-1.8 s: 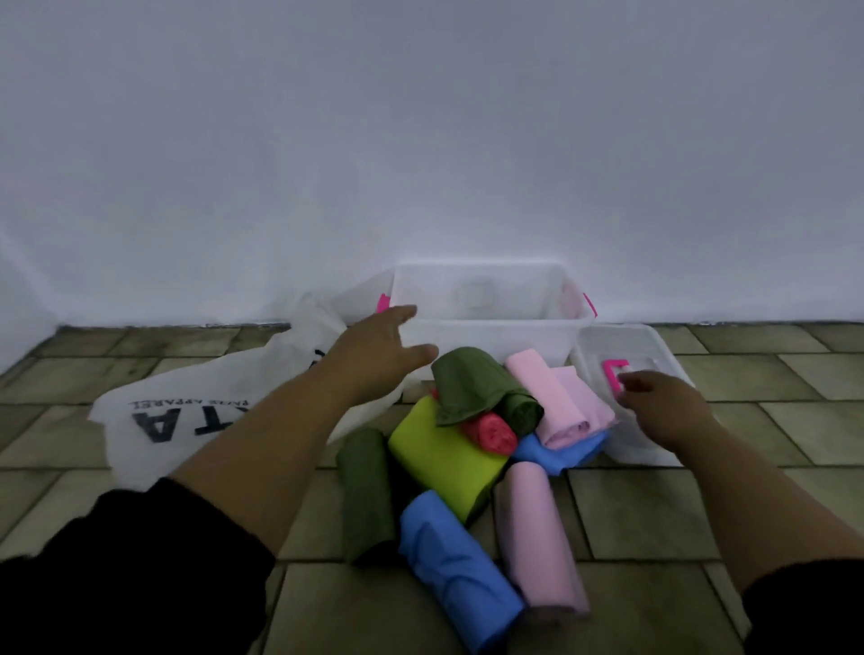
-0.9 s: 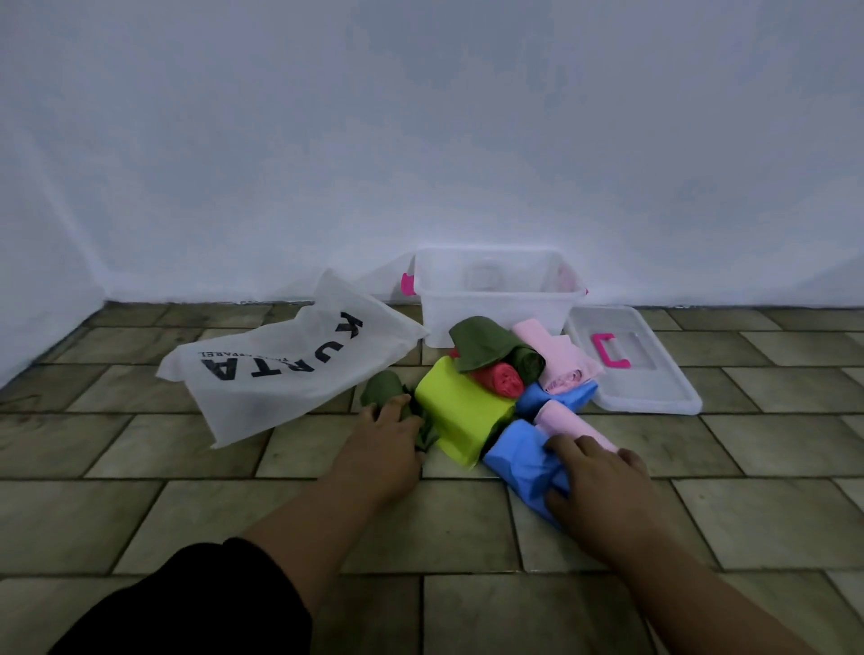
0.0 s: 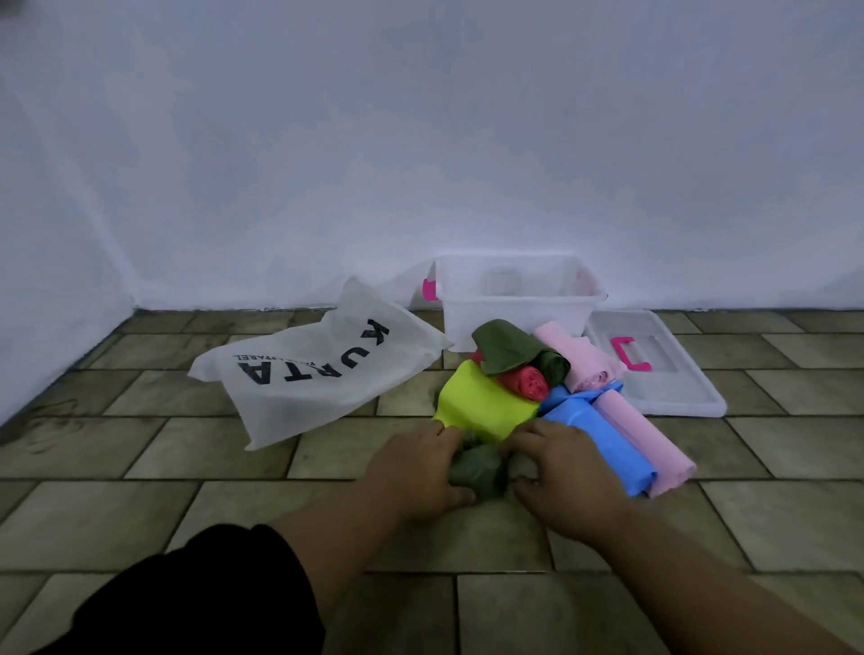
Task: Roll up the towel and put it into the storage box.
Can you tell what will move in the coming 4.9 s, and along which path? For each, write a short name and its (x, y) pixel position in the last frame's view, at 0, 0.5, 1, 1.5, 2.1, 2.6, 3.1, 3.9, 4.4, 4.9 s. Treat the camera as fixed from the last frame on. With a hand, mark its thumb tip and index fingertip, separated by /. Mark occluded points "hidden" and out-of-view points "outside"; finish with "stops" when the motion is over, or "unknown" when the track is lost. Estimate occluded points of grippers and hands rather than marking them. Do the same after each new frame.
dark green towel: (478, 469) (426, 491) (441, 509) (440, 455) (427, 462) (436, 470) (446, 491) (447, 460) (436, 452) (437, 467)
left hand: (475, 496)/(459, 450) (411, 449)/(429, 449) (448, 475)/(438, 449) (434, 425)/(429, 408) (427, 414)/(427, 364) (437, 492)/(448, 463) (436, 474)/(444, 461) (441, 477)/(439, 436) (419, 435)/(390, 407) (442, 424)/(419, 397)
right hand: (515, 473)/(497, 449) (446, 504)/(428, 439) (466, 560)/(473, 522) (400, 524)/(428, 469) (387, 522)/(416, 475) (437, 516)/(447, 467) (484, 490)/(472, 480) (467, 465)/(459, 445) (446, 470)/(455, 443) (438, 458)/(459, 462)

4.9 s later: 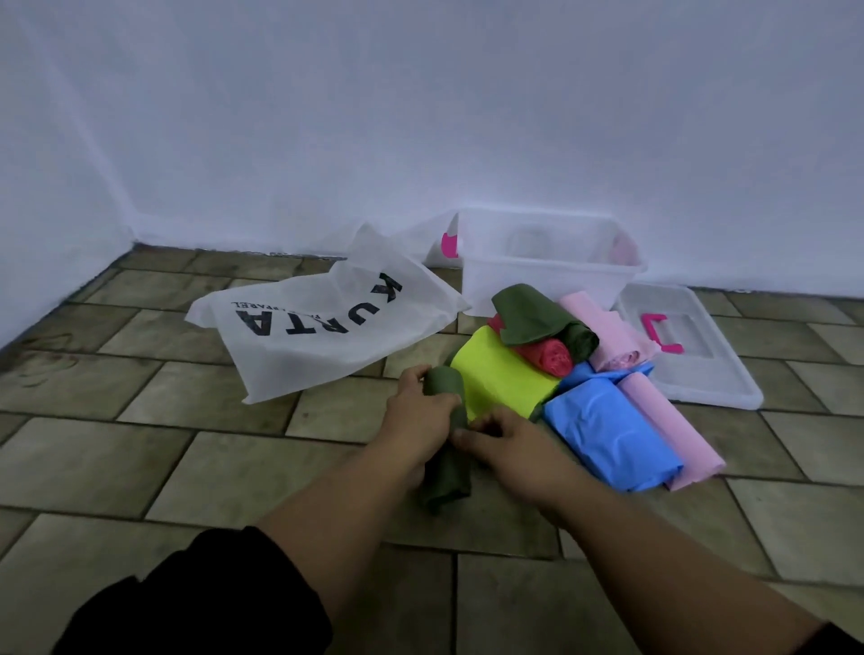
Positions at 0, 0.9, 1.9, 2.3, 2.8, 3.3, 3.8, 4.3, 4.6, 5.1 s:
dark green towel: (445, 439) (489, 237) (482, 249) stops
blue towel: (610, 434) (610, 434) (610, 434) (612, 439) (577, 455) (506, 366) (437, 455) (448, 464) (439, 445) (447, 447)
left hand: (454, 393)/(431, 362) (485, 245)/(463, 247) (487, 247)/(468, 248) (439, 391)/(396, 381) (447, 454)/(427, 401) (476, 354)/(511, 396) (449, 404)/(450, 414) (438, 437)/(439, 424) (436, 427)/(415, 397) (433, 419)/(411, 385)
right hand: (449, 431)/(470, 436) (493, 256)/(505, 255) (502, 215)/(498, 215) (620, 410)/(615, 397) (575, 453)/(593, 440) (512, 399)/(529, 364) (458, 468)/(444, 424) (419, 506)/(468, 460) (409, 470)/(450, 413) (416, 513)/(442, 468)

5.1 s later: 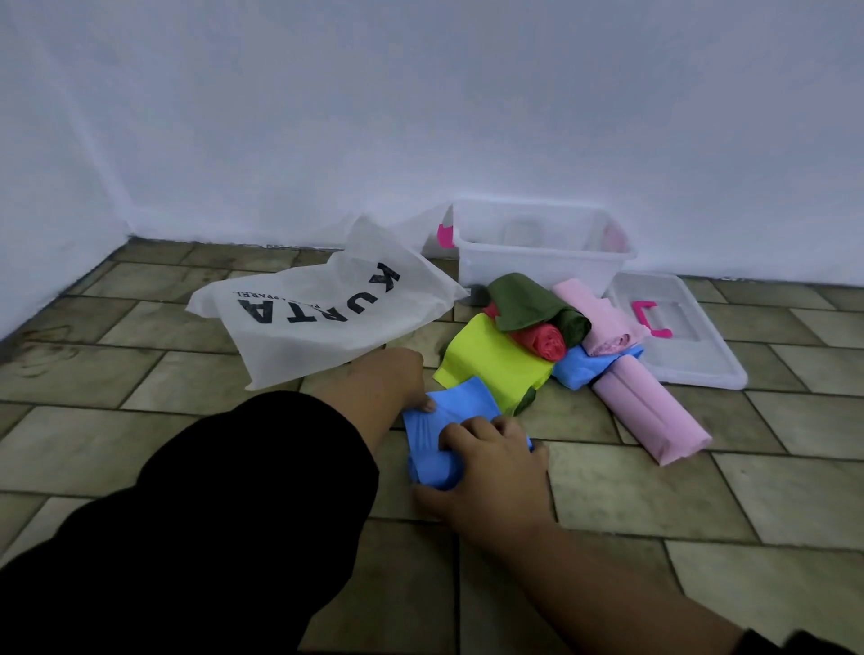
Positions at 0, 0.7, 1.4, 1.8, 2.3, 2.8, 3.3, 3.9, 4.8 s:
blue towel: (445, 429) (464, 436) (470, 444) (467, 432) (475, 425) (554, 216) (497, 245) (504, 246) (504, 246)
pink towel: (651, 409) (651, 409) (651, 409) (651, 409) (651, 409) (651, 409) (651, 409) (651, 409) (579, 425)
left hand: (432, 404)/(409, 371) (455, 474)/(454, 429) (457, 450)/(458, 419) (442, 405)/(415, 384) (478, 381)/(458, 362) (502, 225)/(462, 210) (490, 241)/(452, 215) (494, 233)/(456, 210) (494, 402)/(462, 397)
right hand: (418, 489)/(442, 447) (481, 459)/(462, 429) (484, 432)/(481, 421) (478, 432)/(488, 409) (479, 417)/(493, 415) (564, 211)/(568, 193) (503, 267)/(502, 271) (526, 224)/(513, 217) (561, 424)/(570, 385)

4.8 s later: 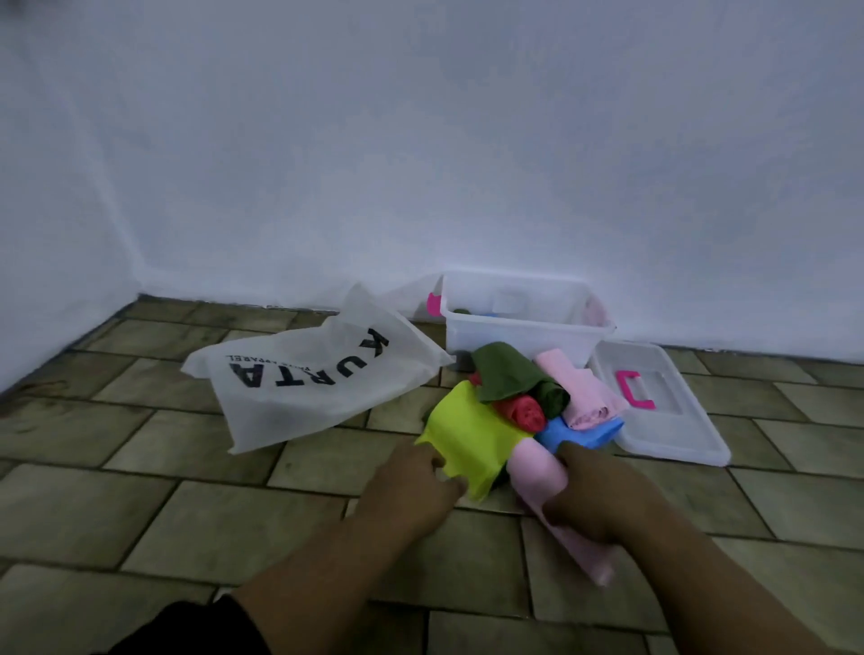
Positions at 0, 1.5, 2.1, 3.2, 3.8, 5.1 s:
pink towel: (553, 502) (486, 533) (494, 450) (511, 322) stops
pink towel: (581, 389) (581, 389) (581, 389) (581, 389) (581, 389) (438, 519)
left hand: (471, 474)/(442, 466) (478, 486)/(435, 446) (495, 390)/(474, 363) (477, 311)/(439, 282) (478, 308)/(444, 278) (432, 452)/(449, 453)
right hand: (536, 500)/(548, 458) (482, 531)/(503, 524) (503, 457)/(492, 436) (527, 331)/(529, 332) (572, 308)/(576, 309) (476, 544)/(450, 506)

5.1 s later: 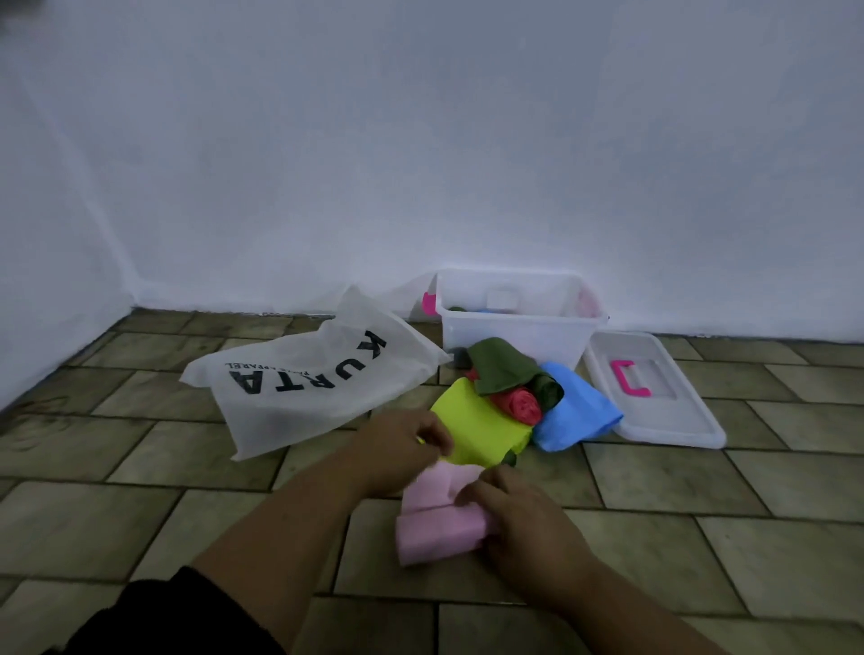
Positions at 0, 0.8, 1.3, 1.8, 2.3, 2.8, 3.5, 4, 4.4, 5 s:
pink towel: (443, 515) (451, 527) (464, 516) (464, 491) (467, 498) (559, 300) (527, 325) (532, 312) stops
dark green towel: (512, 370) (512, 370) (512, 370) (512, 370) (512, 370) (512, 370) (512, 370) (512, 368) (513, 367) (440, 516)
left hand: (434, 449)/(450, 449) (447, 487)/(444, 468) (466, 541)/(465, 495) (440, 459)/(413, 458) (460, 451)/(440, 432) (488, 296)/(440, 270) (483, 309)/(436, 284) (475, 326)/(448, 296) (434, 501)/(414, 427) (420, 429)/(425, 393)
right hand: (481, 537)/(454, 501) (475, 560)/(470, 527) (470, 513)/(467, 498) (478, 498)/(487, 481) (472, 492)/(476, 496) (567, 298)/(576, 288) (534, 324)/(542, 324) (520, 364)/(542, 369) (519, 364)/(534, 370) (467, 551)/(450, 509)

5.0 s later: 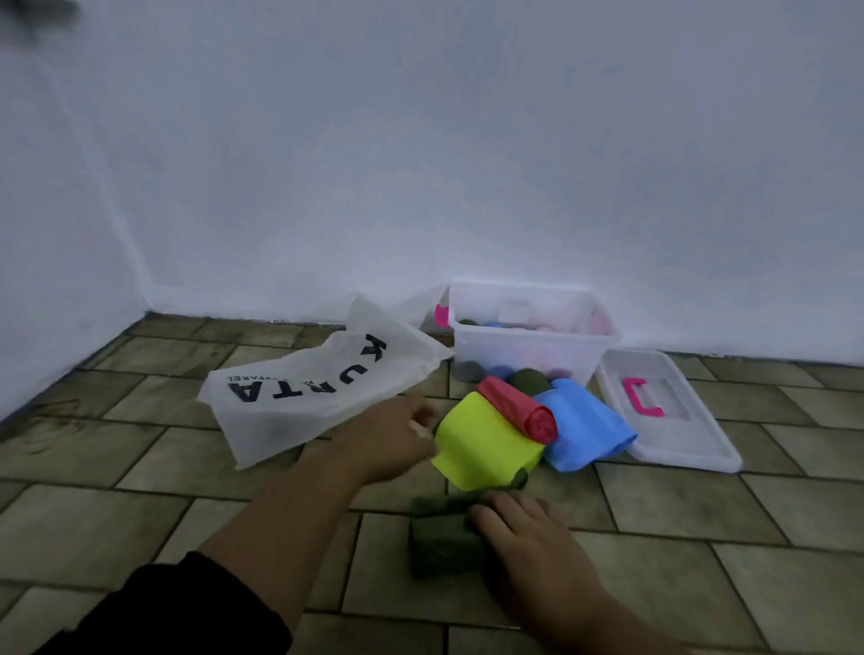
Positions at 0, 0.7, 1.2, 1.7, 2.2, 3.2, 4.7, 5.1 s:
dark green towel: (451, 535) (446, 541) (455, 552) (462, 551) (474, 550) (477, 565) (554, 325) hidden
left hand: (432, 445)/(438, 408) (454, 502)/(427, 451) (454, 509)/(424, 449) (451, 503)/(427, 439) (449, 554)/(454, 517) (478, 499)/(431, 445) (503, 325)/(468, 301) (503, 323)/(467, 299)
right hand: (478, 572)/(461, 528) (404, 590)/(476, 475) (433, 613)/(460, 533) (498, 570)/(465, 527) (478, 573)/(481, 529) (471, 570)/(496, 571) (561, 333)/(573, 330) (550, 334)/(563, 336)

